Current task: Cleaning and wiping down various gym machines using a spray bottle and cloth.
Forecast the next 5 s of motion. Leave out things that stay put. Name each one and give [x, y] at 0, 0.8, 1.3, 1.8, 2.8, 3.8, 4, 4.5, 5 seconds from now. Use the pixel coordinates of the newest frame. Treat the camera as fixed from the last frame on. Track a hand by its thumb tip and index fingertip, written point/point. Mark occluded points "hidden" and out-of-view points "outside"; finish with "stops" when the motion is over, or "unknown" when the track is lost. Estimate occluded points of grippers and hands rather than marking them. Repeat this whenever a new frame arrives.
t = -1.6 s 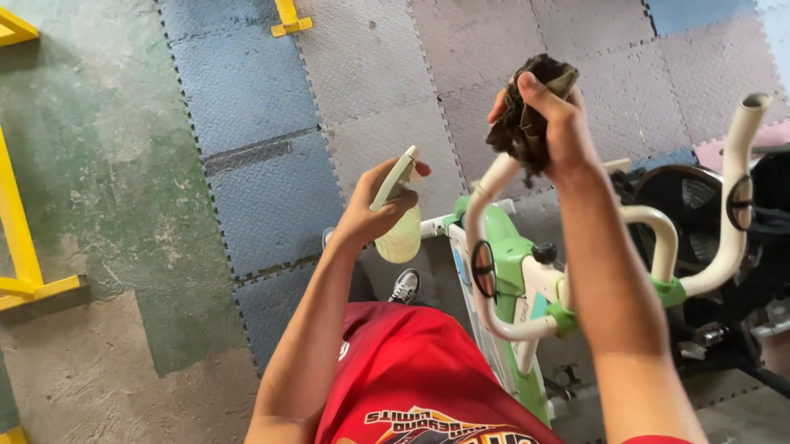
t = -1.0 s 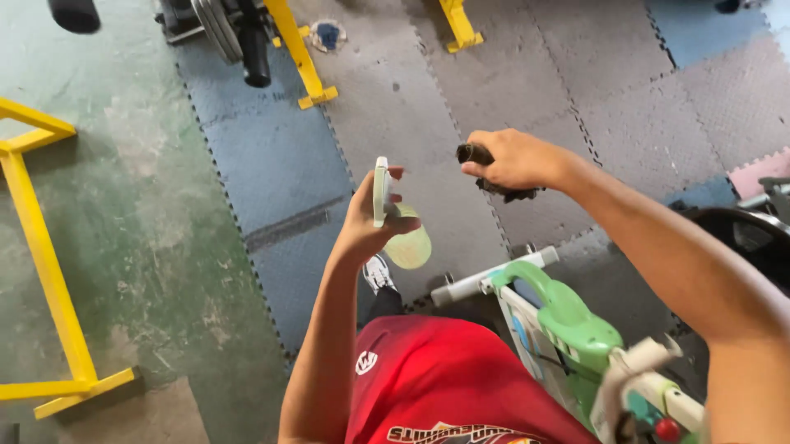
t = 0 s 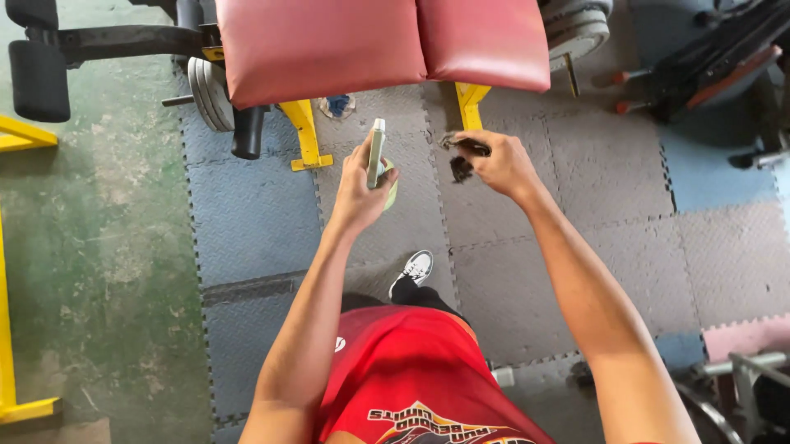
pale green spray bottle: [381, 176] outside outside outside outside hidden hidden hidden hidden
dark olive cloth: [464, 154] outside outside outside outside hidden hidden hidden hidden
left hand: [394, 175]/[377, 128] [380, 50]/[347, 10] outside outside outside outside outside outside outside
right hand: [459, 150]/[459, 136] [414, 30]/[405, 17] outside [372, 26]/outside outside outside outside outside outside

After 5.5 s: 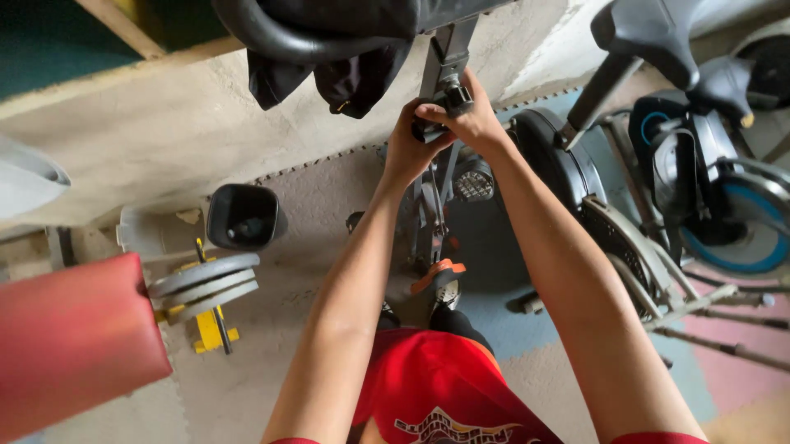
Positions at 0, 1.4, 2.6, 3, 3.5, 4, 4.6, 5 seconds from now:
folding exercise bike with orange-trimmed seat: [436, 179] [426, 237] [395, 212] [395, 206] [393, 200] [385, 199] [359, 221] [359, 221]
left hand: [453, 137]/[427, 101] [428, 195]/[413, 172] [372, 158]/[359, 140] [372, 152]/[356, 136] [370, 139]/[354, 127] [379, 159]/[330, 144] [548, 256]/[530, 231] [646, 305]/[623, 274]
right hand: [421, 116]/[440, 75] [404, 174]/[415, 176] [350, 141]/[354, 138] [346, 141]/[352, 135] [342, 125]/[349, 119] [382, 146]/[393, 104] [568, 247]/[562, 236] [643, 280]/[635, 267]

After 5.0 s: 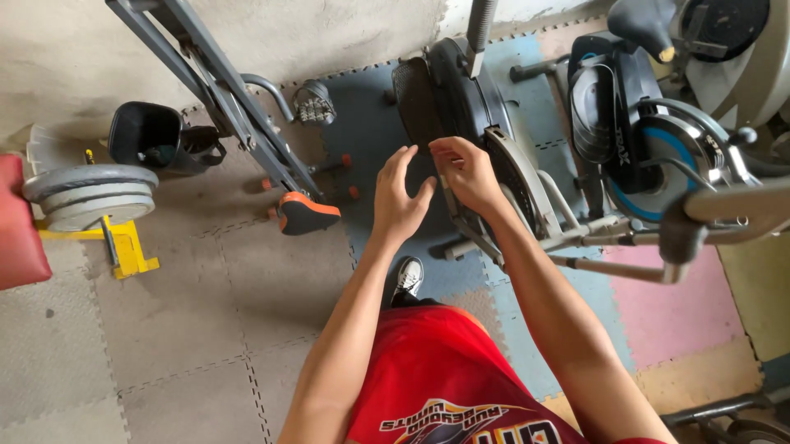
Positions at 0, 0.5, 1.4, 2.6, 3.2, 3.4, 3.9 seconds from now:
elliptical trainer with cream handles: [494, 142] [494, 142] [494, 142] [492, 149] [482, 151] [479, 151] [480, 159]
left hand: [431, 179]/[413, 147] [456, 254]/[438, 219] [702, 297]/[654, 240] [642, 224]/[643, 246] [593, 260]/[601, 281] [591, 270]/[599, 287] [586, 282]/[593, 294]
right hand: [439, 159]/[432, 145] [483, 239]/[477, 227] [786, 244]/outside [739, 176]/[750, 199] [696, 217]/[706, 241] [690, 224]/[701, 249] [683, 239]/[688, 257]

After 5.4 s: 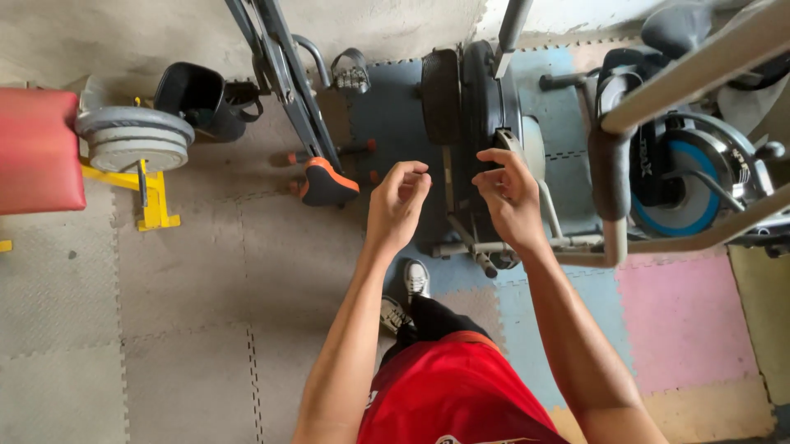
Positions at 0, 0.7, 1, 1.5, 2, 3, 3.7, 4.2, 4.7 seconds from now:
left hand: [427, 175]/[424, 171] [420, 36]/[419, 30] outside outside outside outside outside outside [379, 22]/outside
right hand: [479, 178]/[481, 157] [474, 49]/[477, 35] [470, 20]/[475, 5] outside outside outside outside outside [429, 50]/[436, 34]

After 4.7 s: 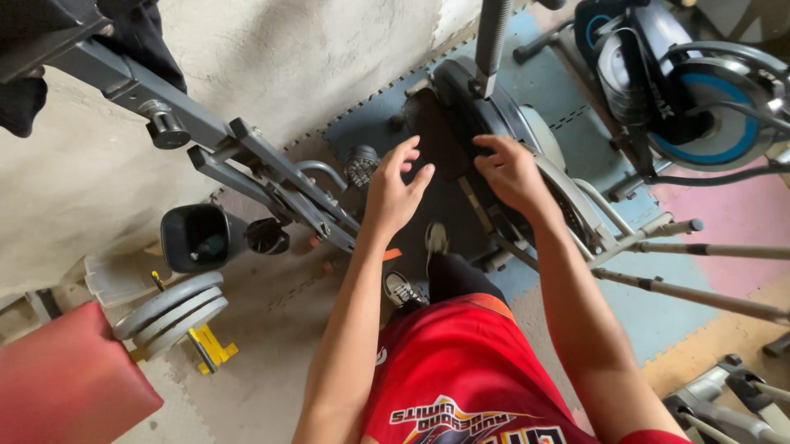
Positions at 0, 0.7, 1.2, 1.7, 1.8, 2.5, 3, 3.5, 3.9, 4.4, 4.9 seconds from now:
black and blue elliptical trainer with gray handles: [679, 99] [679, 99] [679, 99] [679, 99] [679, 99] [679, 99] [679, 99] [679, 99] [679, 99] [679, 99] [700, 67]
left hand: [429, 167]/[415, 137] [526, 247]/[508, 221] [590, 323]/[566, 305] [642, 412]/[616, 406] [661, 424]/[637, 420] outside/[779, 346] outside outside outside outside outside
right hand: [480, 161]/[477, 138] [567, 246]/[555, 226] [610, 316]/[593, 305] [657, 383]/[637, 375] [676, 394]/[655, 388] outside outside outside outside outside outside

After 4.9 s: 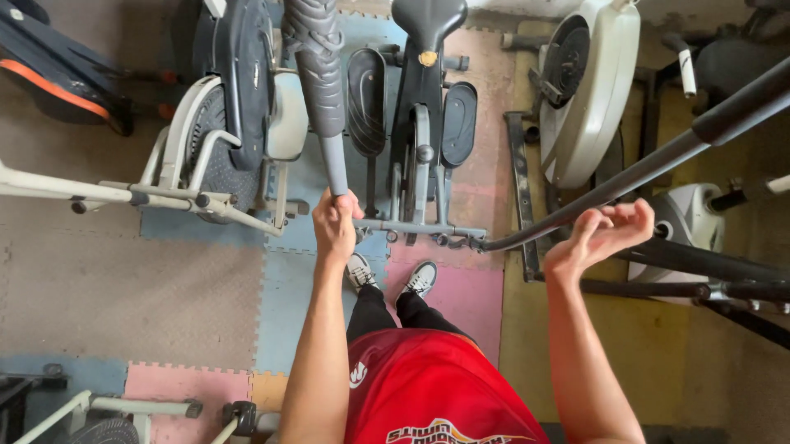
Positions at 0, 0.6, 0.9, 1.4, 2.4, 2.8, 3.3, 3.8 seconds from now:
black and blue elliptical trainer with gray handles: [420, 136] [425, 137] [422, 134] [403, 138] [402, 138] [400, 138] [392, 140] [392, 140]
left hand: [345, 195]/[353, 203] [347, 198]/[353, 206] [336, 179]/[341, 193] [279, 185]/[294, 197] [281, 186]/[252, 161] [426, 217]/[399, 191] [586, 236]/[577, 206] [586, 177]/[560, 136]
right hand: [590, 212]/[630, 197] [599, 180]/[573, 206] [573, 170]/[570, 190] [482, 194]/[477, 209] [480, 199]/[479, 212] [483, 217]/[479, 200] [549, 174]/[533, 164] [577, 132]/[569, 121]

